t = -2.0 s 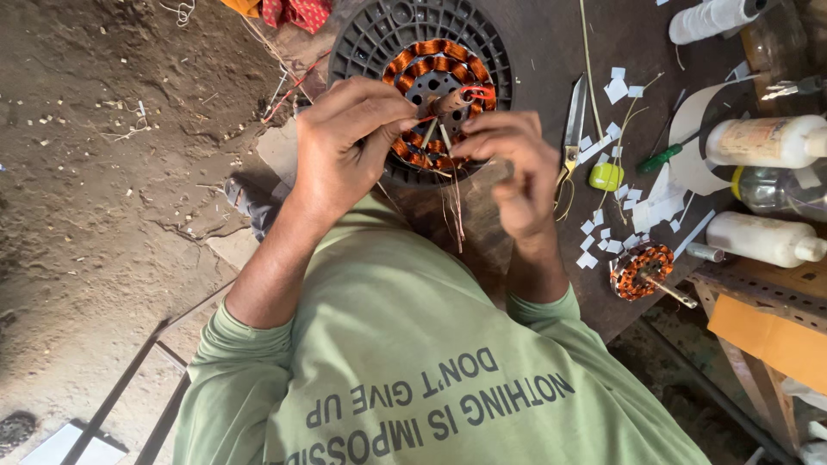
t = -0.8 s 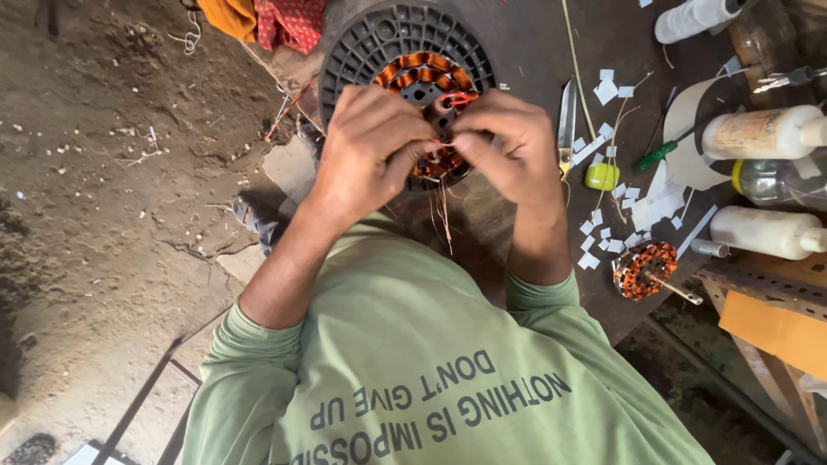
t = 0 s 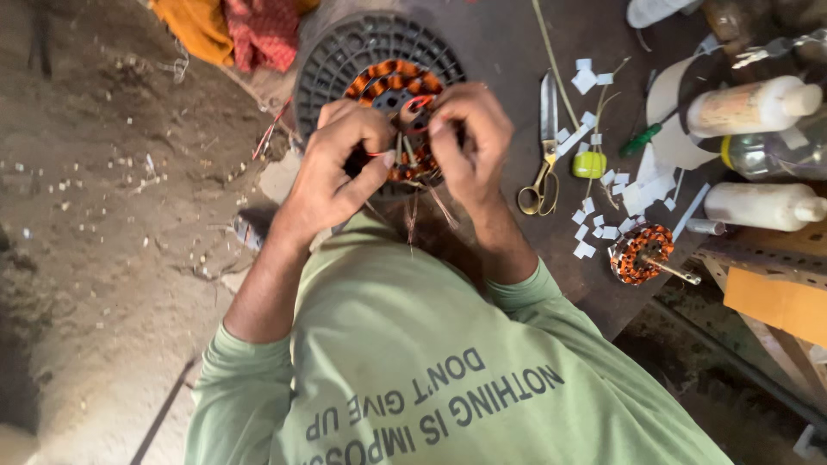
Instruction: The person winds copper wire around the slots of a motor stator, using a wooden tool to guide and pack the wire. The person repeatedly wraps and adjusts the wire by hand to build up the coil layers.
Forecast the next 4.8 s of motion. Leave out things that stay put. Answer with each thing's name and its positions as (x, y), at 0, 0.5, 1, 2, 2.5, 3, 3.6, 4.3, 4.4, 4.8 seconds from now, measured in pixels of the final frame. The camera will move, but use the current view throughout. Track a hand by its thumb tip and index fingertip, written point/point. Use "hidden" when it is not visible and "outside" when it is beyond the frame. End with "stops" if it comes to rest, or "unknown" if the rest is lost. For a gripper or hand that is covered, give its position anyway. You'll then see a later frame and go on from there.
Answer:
short cream insulating sleeve: hidden (487, 81) (480, 97) (466, 128) (443, 137) (428, 145) (415, 146) stops
short cream insulating sleeve: hidden (485, 77) hidden hidden hidden hidden (485, 106) (458, 88) (445, 94) (458, 113)
left hand: (390, 161)/(372, 153) (414, 164)/(410, 154) (413, 157)/(410, 145) (416, 151)/(417, 138) (422, 152)/(408, 137) (409, 154)/(412, 140) (381, 152)/(374, 137) (419, 151)/(416, 136) stops
right hand: (436, 124)/(440, 117) (450, 146)/(447, 149) (474, 107)/(478, 101) (468, 131)/(487, 108) (441, 142)/(456, 124) (433, 143)/(440, 132) (489, 116)/(497, 105) (459, 140)/(450, 113) (439, 149)/(436, 119) (452, 133)/(474, 79)

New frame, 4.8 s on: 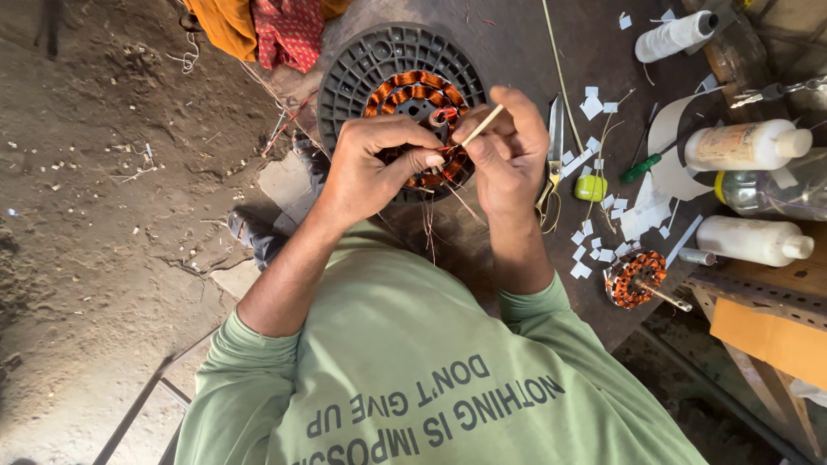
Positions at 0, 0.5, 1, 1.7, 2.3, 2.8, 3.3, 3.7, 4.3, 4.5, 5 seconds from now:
short cream insulating sleeve: (438, 154) (438, 154) (438, 154) (438, 154) (438, 154) (438, 154) (438, 154) (438, 154) (444, 154) (443, 148) (442, 135)
short cream insulating sleeve: (482, 125) (465, 142) (454, 152) hidden hidden hidden (419, 156) (419, 156) hidden hidden hidden
thin copper lead wire: (465, 203) (465, 203) (465, 203) (465, 203) (465, 203) (465, 203) (465, 203) (465, 203) (465, 187) (464, 182) (464, 169)
left hand: (438, 160)/(435, 146) (442, 158)/(439, 146) (413, 167)/(431, 148) (430, 171)/(440, 162) (417, 164)/(410, 159) (391, 183)/(394, 162) (373, 154)/(353, 85) (401, 201)/(366, 108) (427, 193)/(440, 162) (430, 189)/(440, 157) (427, 182)/(427, 179)
right hand: (474, 145)/(499, 95) (463, 145)/(480, 129) (465, 149)/(475, 144) (435, 159)/(437, 145) (414, 160)/(421, 145) (406, 181)/(411, 164) (510, 154)/(504, 112) (468, 194)/(474, 127) (457, 163)/(460, 151) (458, 160)/(454, 151) (473, 142)/(472, 128)

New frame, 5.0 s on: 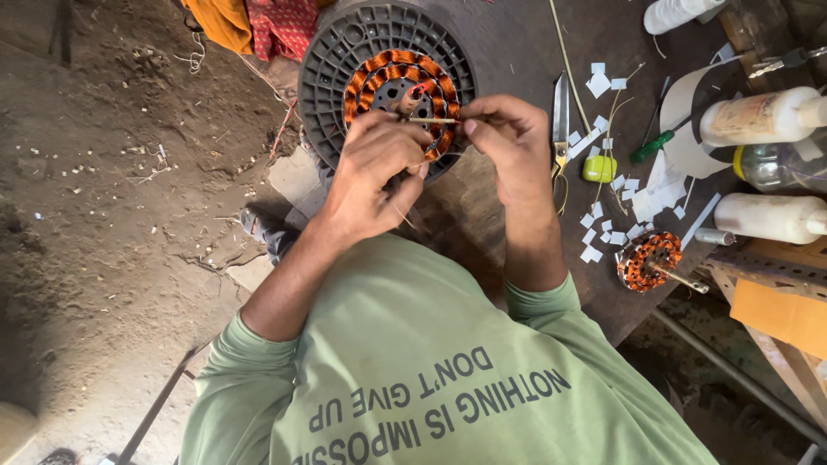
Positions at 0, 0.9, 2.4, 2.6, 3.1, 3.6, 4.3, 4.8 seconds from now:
thin copper lead wire: (448, 154) (440, 145) (465, 141) (465, 141) (461, 143) (460, 152) (463, 140) (467, 136)
left hand: (418, 169)/(417, 166) (434, 152)/(429, 139) (454, 151)/(455, 142) (450, 152)/(451, 143) (450, 155)/(452, 143) (454, 159)/(452, 142) (438, 162)/(451, 146) (441, 163)/(449, 146)
right hand: (467, 125)/(465, 110) (451, 141)/(457, 136) (474, 140)/(475, 140) (476, 136)/(479, 138) (467, 126)/(474, 128) (469, 143)/(472, 147) (481, 121)/(479, 129) (478, 139)/(473, 143)

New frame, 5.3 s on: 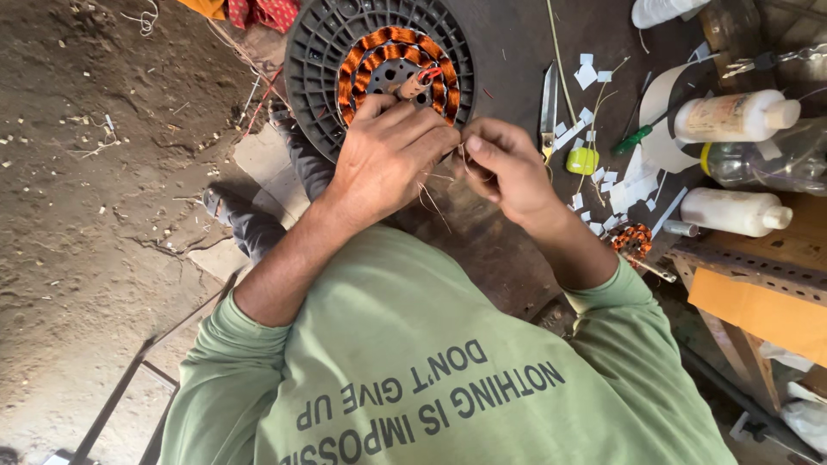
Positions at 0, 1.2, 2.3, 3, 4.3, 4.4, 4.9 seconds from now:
thin copper lead wire: (463, 152) (467, 135) (466, 137) (464, 151) (473, 140) (466, 145) (463, 146)
right hand: (466, 154)/(468, 143) (471, 142)/(477, 143) (469, 142)/(477, 132) (470, 139)/(465, 152) (479, 140)/(489, 124) (470, 146)/(483, 131) (469, 151)/(482, 139)

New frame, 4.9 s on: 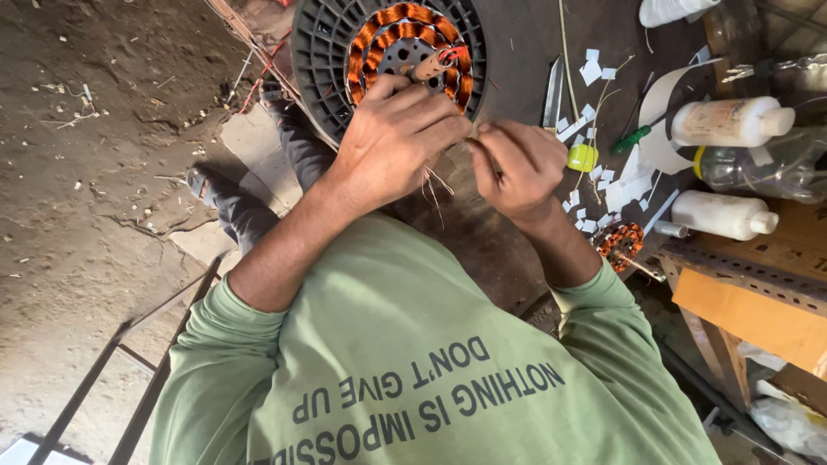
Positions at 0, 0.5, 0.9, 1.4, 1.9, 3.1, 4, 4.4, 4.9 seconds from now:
thin copper lead wire: (472, 138) (478, 148) (492, 147) (493, 130) (482, 139) (479, 134) (475, 135) (472, 144) (469, 148)
left hand: (450, 142)/(460, 129) (455, 148)/(476, 129) (457, 152)/(482, 129) (464, 141)/(485, 124) (457, 139)/(474, 125) (460, 155)/(465, 139) stops
right hand: (476, 143)/(491, 132) (472, 173)/(470, 160) (495, 136)/(502, 135) (493, 129)/(500, 124) (485, 142)/(494, 136) (490, 137)/(479, 147) (478, 148)/(471, 147) (480, 137)/(468, 151) (479, 148)/(472, 157)

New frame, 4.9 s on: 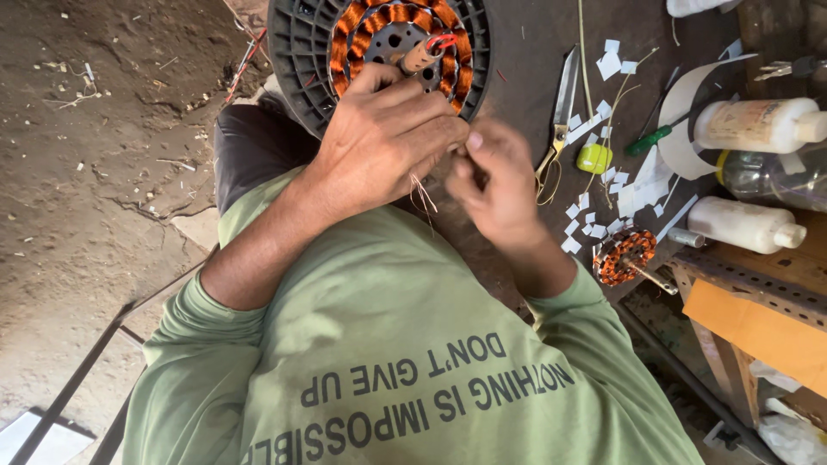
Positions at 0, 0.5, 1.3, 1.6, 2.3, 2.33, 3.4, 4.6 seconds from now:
large copper-wound motor stator: (401, 53) (401, 53) (401, 53) (401, 53) (401, 53) (401, 53) (401, 53) (407, 69)
left hand: (451, 145)/(457, 129) (452, 146)/(459, 131) (447, 146)/(459, 133) (446, 143)/(455, 135) (445, 144)/(456, 134) (445, 145)/(455, 134) (447, 149)/(462, 132) (402, 164)/(376, 42)
right hand: (477, 142)/(471, 152) (470, 138)/(481, 136) (470, 156)/(465, 157) (462, 144)/(470, 137) (472, 148)/(462, 151) (472, 151)/(463, 152) (485, 151)/(467, 154) (444, 116)/(457, 110)

